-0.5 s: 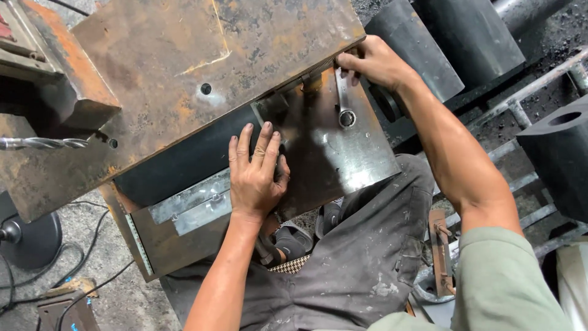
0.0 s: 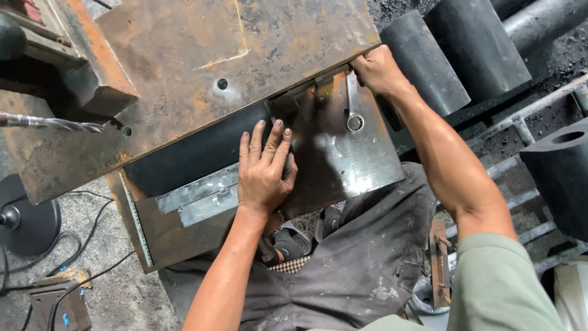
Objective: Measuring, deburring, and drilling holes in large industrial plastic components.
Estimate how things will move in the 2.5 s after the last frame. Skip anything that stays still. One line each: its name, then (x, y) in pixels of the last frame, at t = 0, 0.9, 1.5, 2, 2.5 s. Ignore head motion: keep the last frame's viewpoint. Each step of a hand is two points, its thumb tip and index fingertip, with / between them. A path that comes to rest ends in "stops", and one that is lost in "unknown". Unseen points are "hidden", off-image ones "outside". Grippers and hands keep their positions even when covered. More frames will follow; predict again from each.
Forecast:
silver combination wrench: (353, 99) (353, 99) (397, 105) (415, 117) (386, 107)
right hand: (350, 54)/(353, 61) (347, 52)/(342, 48) (409, 114)/(421, 110) (428, 153)/(430, 151) (402, 132)/(410, 131)

